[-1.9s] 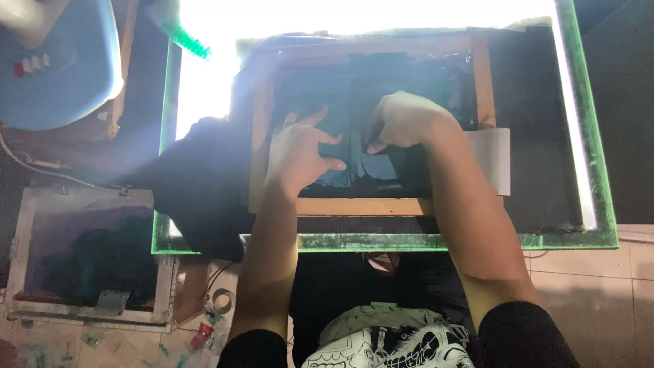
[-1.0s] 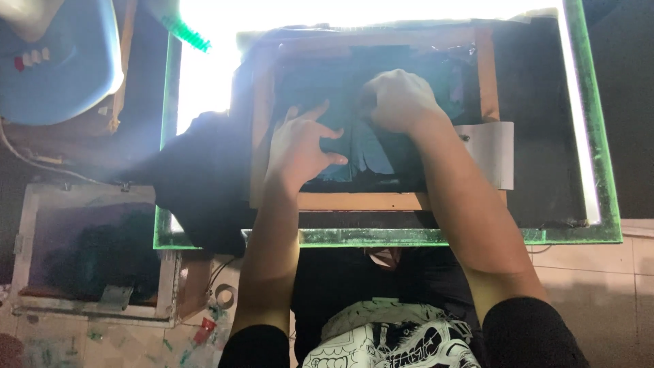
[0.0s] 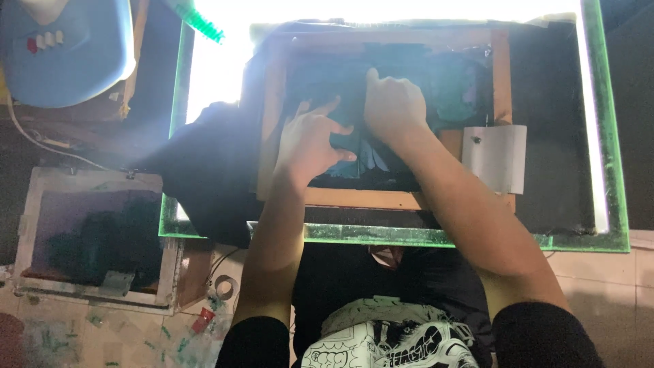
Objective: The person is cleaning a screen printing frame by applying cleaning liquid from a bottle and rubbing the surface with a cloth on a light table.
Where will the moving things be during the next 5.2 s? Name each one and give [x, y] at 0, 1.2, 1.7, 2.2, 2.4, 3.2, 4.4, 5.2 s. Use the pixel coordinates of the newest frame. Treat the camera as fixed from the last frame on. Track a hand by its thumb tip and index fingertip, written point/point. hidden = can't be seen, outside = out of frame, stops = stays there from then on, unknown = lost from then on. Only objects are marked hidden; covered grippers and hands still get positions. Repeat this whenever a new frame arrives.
small dark cleaning cloth: hidden hidden hidden hidden [366, 122] [369, 121] [371, 112] [368, 106]
right hand: [383, 97]/[376, 83] [374, 101]/[368, 64] [379, 92]/[379, 66] [388, 90]/[385, 73] [382, 96]/[378, 66] [385, 100]/[382, 84] [385, 105]/[381, 95] [374, 101]/[380, 88]

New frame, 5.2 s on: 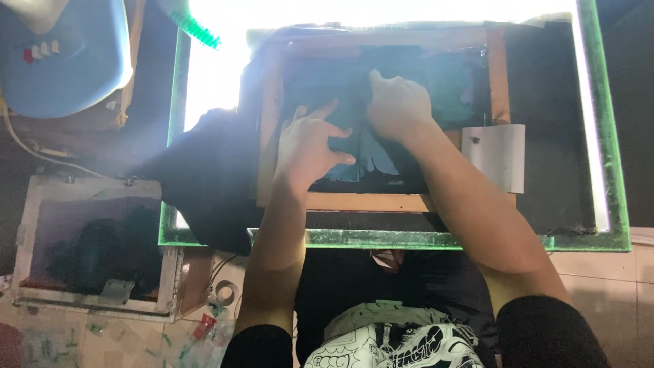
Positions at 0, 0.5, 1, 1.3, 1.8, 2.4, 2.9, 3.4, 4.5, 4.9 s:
small dark cleaning cloth: [367, 110] [363, 111] [367, 115] [366, 112] [371, 121] [372, 143] [368, 148] [368, 152] [363, 136] [366, 146]
left hand: [352, 158]/[344, 136] [350, 158]/[345, 135] [349, 158]/[344, 134] [348, 158]/[345, 136] [349, 159]/[345, 135] [349, 159]/[345, 135] [349, 160]/[344, 136] [348, 160]/[343, 138] [340, 147]/[340, 137] [341, 146]/[343, 137]
right hand: [372, 106]/[378, 93] [379, 105]/[370, 95] [389, 104]/[379, 91] [389, 119]/[375, 113] [378, 133]/[374, 126] [369, 162]/[360, 151] [358, 171]/[359, 159] [356, 179]/[354, 166] [363, 156]/[363, 147] [356, 171]/[361, 155]

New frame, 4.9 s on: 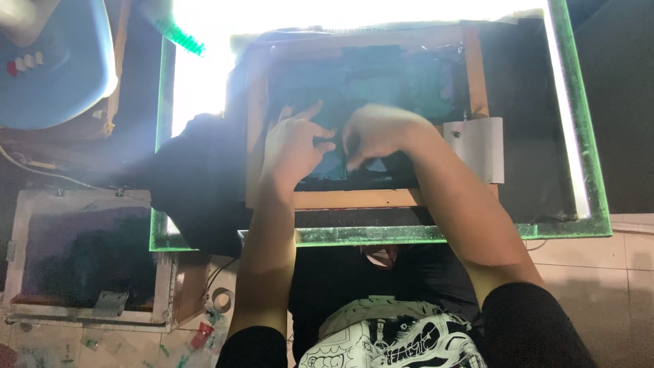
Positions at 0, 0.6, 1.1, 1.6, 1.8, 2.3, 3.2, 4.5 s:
small dark cleaning cloth: [353, 144] [352, 147] [353, 146] [352, 134] [355, 115] [350, 141] [320, 139] [314, 131]
left hand: [328, 145]/[330, 136] [328, 145]/[329, 136] [328, 147]/[330, 138] [327, 148]/[330, 134] [326, 147]/[331, 129] [329, 148]/[320, 117] [318, 154]/[309, 122] [304, 144]/[301, 123]
right hand: [343, 169]/[349, 153] [345, 171]/[347, 160] [348, 165]/[350, 152] [347, 163]/[353, 150] [349, 136]/[357, 124] [338, 172]/[344, 158] [329, 146]/[322, 147] [320, 126]/[320, 133]

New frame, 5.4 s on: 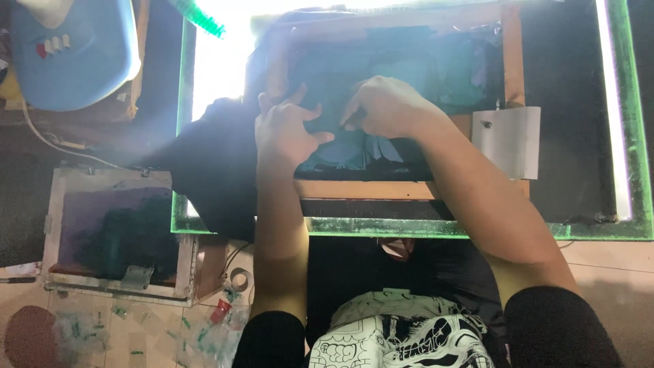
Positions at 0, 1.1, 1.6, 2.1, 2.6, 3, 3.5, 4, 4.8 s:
small dark cleaning cloth: [355, 116] [330, 120] [345, 117] [333, 116] [354, 84] [334, 106] [343, 105] [324, 119] [381, 75]
right hand: [355, 121]/[349, 127] [335, 119]/[333, 128] [345, 111]/[347, 125] [338, 111]/[332, 120] [361, 87]/[369, 85] [343, 109]/[346, 103] [356, 104]/[347, 93] [341, 121]/[328, 102] [406, 68]/[398, 74]

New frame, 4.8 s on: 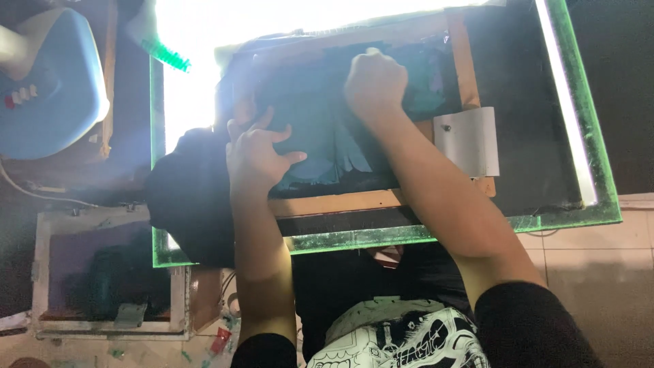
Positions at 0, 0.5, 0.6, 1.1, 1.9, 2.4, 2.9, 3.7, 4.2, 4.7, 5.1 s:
small dark cleaning cloth: [346, 90] [340, 100] [331, 100] [340, 83] [342, 85] [343, 93] [345, 96] [330, 112] [311, 132] [308, 128] [306, 135]
right hand: [368, 81]/[362, 88] [359, 83]/[359, 94] [347, 86]/[340, 89] [363, 84]/[356, 86] [361, 93]/[340, 88] [362, 101]/[356, 110] [362, 102]/[362, 111] [342, 117]/[341, 118] [314, 137]/[314, 135] [317, 135]/[323, 139] [311, 134]/[320, 145]

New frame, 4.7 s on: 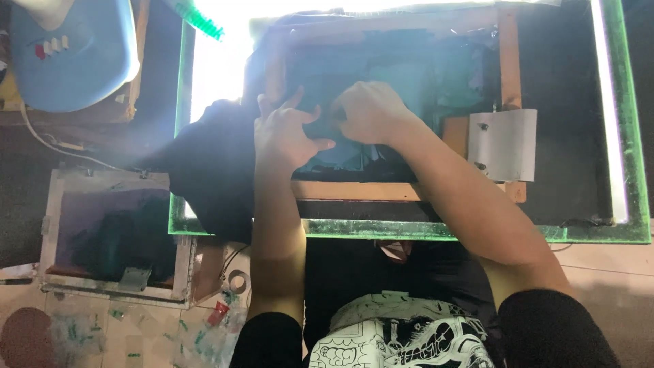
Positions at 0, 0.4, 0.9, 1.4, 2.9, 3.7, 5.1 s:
small dark cleaning cloth: [338, 112] [336, 119] [335, 121] [331, 128] [336, 132] [339, 120] [354, 124]
left hand: [328, 144]/[318, 110] [328, 147]/[320, 112] [328, 151]/[317, 112] [330, 151]/[317, 114] [337, 151]/[316, 109] [336, 152]/[318, 105] [336, 162]/[321, 106]
right hand: [346, 120]/[351, 126] [342, 119]/[350, 131] [343, 124]/[354, 133] [347, 130]/[345, 133] [350, 131]/[340, 136] [348, 124]/[345, 133] [363, 132]/[351, 129]

